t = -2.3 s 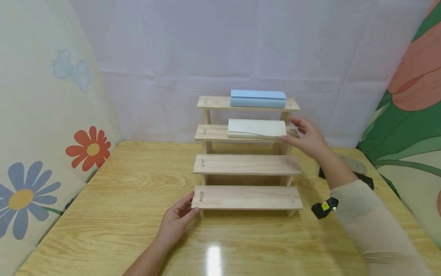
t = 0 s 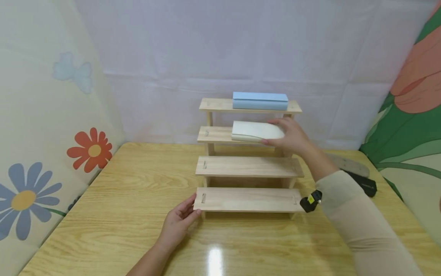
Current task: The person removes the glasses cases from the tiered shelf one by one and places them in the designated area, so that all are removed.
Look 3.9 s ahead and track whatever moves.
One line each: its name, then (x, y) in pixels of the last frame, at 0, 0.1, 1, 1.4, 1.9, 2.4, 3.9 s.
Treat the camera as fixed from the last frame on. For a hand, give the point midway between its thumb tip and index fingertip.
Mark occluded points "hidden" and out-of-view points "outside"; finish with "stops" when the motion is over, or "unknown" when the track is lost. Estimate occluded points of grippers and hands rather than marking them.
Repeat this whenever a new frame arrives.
white glasses case: (258, 131) (259, 131) (275, 134) (284, 135) (294, 138) (306, 141) (337, 152)
right hand: (251, 132) (252, 132) (268, 135) (275, 136) (286, 138) (297, 141) (328, 152)

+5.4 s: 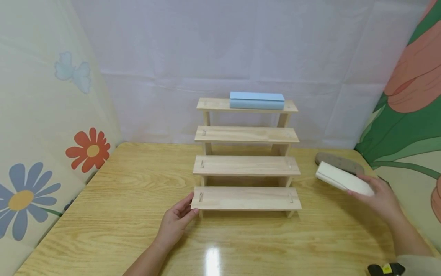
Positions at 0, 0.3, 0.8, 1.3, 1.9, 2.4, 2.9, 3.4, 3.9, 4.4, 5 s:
white glasses case: (345, 180) (345, 184) (344, 189) (344, 192) (344, 193) (343, 193) (345, 194) (347, 194) (349, 191) (351, 190) (351, 189)
right hand: (336, 181) (335, 185) (335, 189) (335, 192) (333, 193) (333, 194) (337, 195) (341, 195) (343, 192) (348, 189) (349, 186)

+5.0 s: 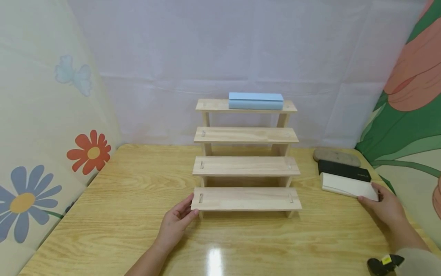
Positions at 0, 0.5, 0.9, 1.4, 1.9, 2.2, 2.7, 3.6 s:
right hand: (350, 186) (347, 180) (340, 172) (330, 158) (319, 142) (312, 133) (301, 121) (278, 103)

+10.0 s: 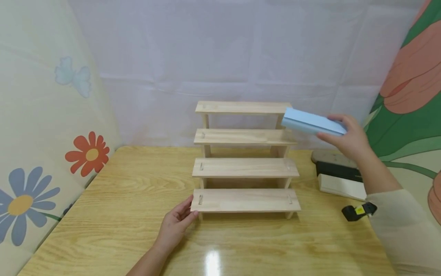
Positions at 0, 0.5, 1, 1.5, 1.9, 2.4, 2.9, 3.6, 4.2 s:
light blue glasses case: (314, 124) (323, 131) (334, 142) (341, 156) (343, 166) (345, 179) (348, 191) (348, 200) (350, 206)
right hand: (306, 125) (315, 132) (326, 143) (333, 156) (335, 168) (337, 181) (340, 192) (340, 200) (341, 205)

